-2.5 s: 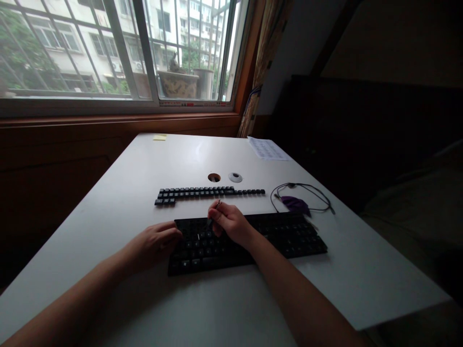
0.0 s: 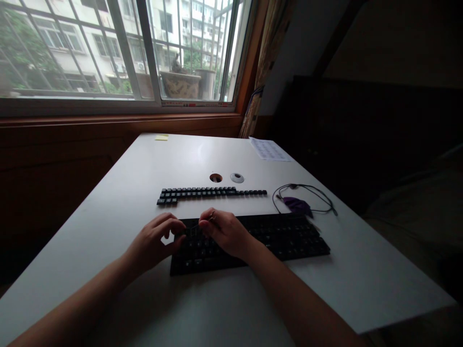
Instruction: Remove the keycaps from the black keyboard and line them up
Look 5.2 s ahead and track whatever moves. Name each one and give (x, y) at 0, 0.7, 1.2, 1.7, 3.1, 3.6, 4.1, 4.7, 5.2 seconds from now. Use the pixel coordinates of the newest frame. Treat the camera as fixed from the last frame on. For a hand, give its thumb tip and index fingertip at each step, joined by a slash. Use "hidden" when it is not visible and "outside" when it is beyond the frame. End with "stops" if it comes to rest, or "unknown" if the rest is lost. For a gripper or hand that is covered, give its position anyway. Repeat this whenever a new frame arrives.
wire keycap puller: (204, 222) (206, 221) (201, 221) (182, 222) (192, 210) (191, 210) (197, 199) (226, 217) (220, 227)
black keycap: (183, 232) (171, 215) (172, 214) (172, 216) (179, 202) stops
left hand: (181, 235)/(184, 231) (170, 217)/(170, 215) (169, 214)/(168, 214) (156, 204)/(156, 212) (158, 206)/(158, 212) (159, 206)/(158, 212) (159, 206)/(158, 213) (173, 224)/(172, 228) (176, 231)/(175, 234)
right hand: (201, 224)/(201, 225) (200, 223)/(200, 219) (198, 220)/(192, 218) (174, 226)/(172, 215) (183, 210)/(182, 199) (183, 210)/(181, 199) (189, 199)/(187, 191) (227, 200)/(230, 215) (206, 220)/(218, 227)

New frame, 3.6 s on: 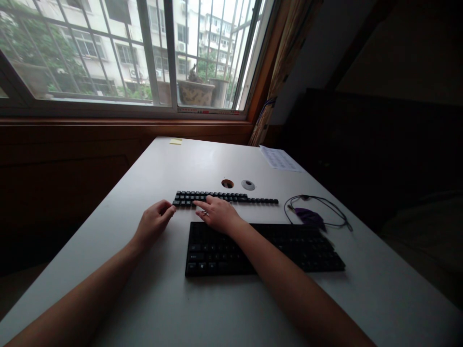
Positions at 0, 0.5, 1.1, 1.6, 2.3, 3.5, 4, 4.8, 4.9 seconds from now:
wire keycap puller: (205, 213) (213, 203) (243, 223) (237, 232) (240, 229) (243, 227) (239, 229) (222, 235) (221, 235)
black keycap: hidden hidden hidden hidden hidden hidden (218, 241) (205, 238) (203, 236)
left hand: (176, 207)/(174, 213) (176, 207)/(174, 213) (188, 226)/(187, 229) (191, 233)/(189, 236) (191, 234)/(189, 237) (191, 234)/(190, 238) (194, 238)/(200, 237) (200, 241)/(204, 237) (199, 239)/(203, 235)
right hand: (198, 212)/(195, 202) (206, 202)/(203, 195) (244, 206)/(246, 222) (224, 224)/(234, 232) (229, 218)/(238, 232) (235, 217)/(239, 229) (235, 217)/(238, 228) (221, 237)/(221, 237) (221, 237)/(221, 238)

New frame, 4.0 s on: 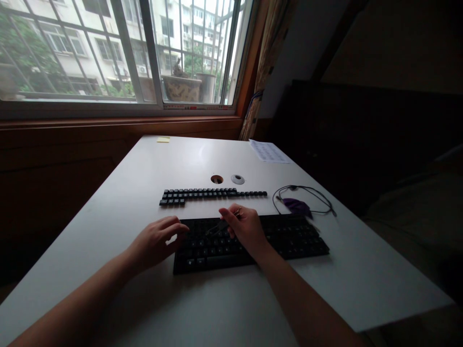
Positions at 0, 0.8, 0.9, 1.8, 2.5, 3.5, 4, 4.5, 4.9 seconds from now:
wire keycap puller: (225, 223) (208, 231) (206, 230) (200, 231) (196, 234) (202, 224) (207, 222) (216, 219) (227, 218)
black keycap: (205, 236) (191, 234) (190, 233) (186, 224) (183, 223) (177, 216) stops
left hand: (182, 236)/(188, 234) (188, 238)/(192, 233) (187, 237)/(191, 232) (185, 226)/(187, 219) (182, 221)/(183, 219) (177, 216)/(178, 212) stops
right hand: (221, 211)/(225, 222) (206, 232)/(207, 233) (206, 232)/(208, 233) (200, 241)/(203, 239) (194, 248)/(197, 243) (202, 234)/(200, 229) (207, 227)/(205, 227) (215, 220)/(215, 226) (223, 219)/(225, 227)

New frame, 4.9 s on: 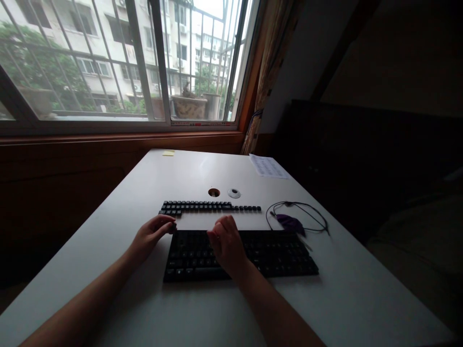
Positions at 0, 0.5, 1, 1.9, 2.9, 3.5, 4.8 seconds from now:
wire keycap puller: (215, 231) (212, 234) (218, 233) (217, 236) (218, 231) (218, 222) (216, 221)
black keycap: (174, 227) (172, 228) (175, 227) (195, 233) (197, 227) (190, 217) (187, 215)
left hand: (171, 225)/(174, 221) (173, 226)/(175, 224) (173, 227)/(175, 224) (190, 238)/(191, 234) (165, 217)/(169, 217) (155, 210)/(152, 207) (160, 216)/(160, 212)
right hand: (210, 232)/(213, 239) (199, 237)/(204, 242) (202, 236)/(201, 234) (200, 240)/(201, 233) (200, 231)/(199, 225) (190, 219)/(192, 215) (191, 221)/(186, 214)

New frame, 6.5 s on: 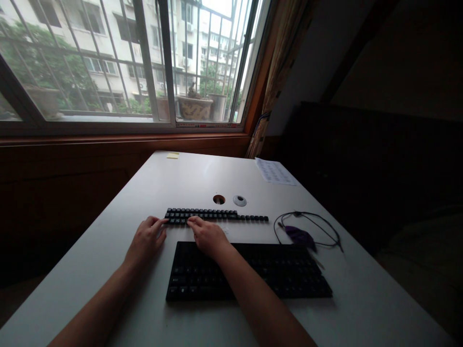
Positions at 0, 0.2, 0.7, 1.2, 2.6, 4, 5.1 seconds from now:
wire keycap puller: (220, 232) (220, 232) (220, 233) (220, 232) (235, 248) (224, 254) (229, 247)
left hand: (165, 230)/(169, 221) (165, 230)/(169, 221) (164, 231)/(168, 220) (164, 230)/(168, 219) (182, 244)/(187, 246) (184, 247)/(189, 249) (185, 248)/(189, 250)
right hand: (196, 234)/(187, 223) (196, 234)/(187, 223) (195, 233)/(187, 222) (196, 233)/(187, 221) (230, 236)/(232, 260) (220, 241)/(224, 258) (226, 235)/(229, 258)

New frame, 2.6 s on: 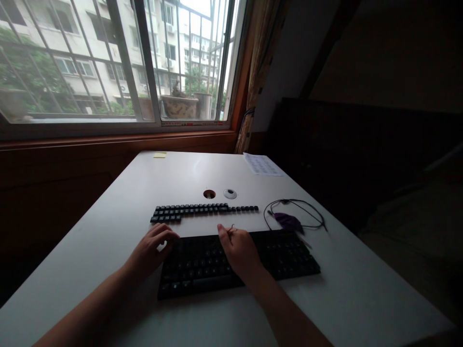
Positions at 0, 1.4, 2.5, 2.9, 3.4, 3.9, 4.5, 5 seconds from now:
wire keycap puller: (226, 236) (215, 244) (221, 237) (222, 237) (219, 240) (218, 240) (220, 238) (218, 243)
left hand: (173, 240)/(178, 241) (175, 243)/(181, 245) (176, 243)/(180, 245) (173, 242)/(179, 242) (173, 244)/(178, 244) (174, 248)/(182, 244) (184, 253)/(190, 248) (188, 264)/(201, 257)
right hand: (220, 225)/(224, 249) (211, 232)/(216, 249) (216, 226)/(222, 248) (216, 227)/(222, 249) (213, 231)/(218, 249) (212, 231)/(218, 249) (217, 228)/(222, 250) (212, 232)/(220, 255)

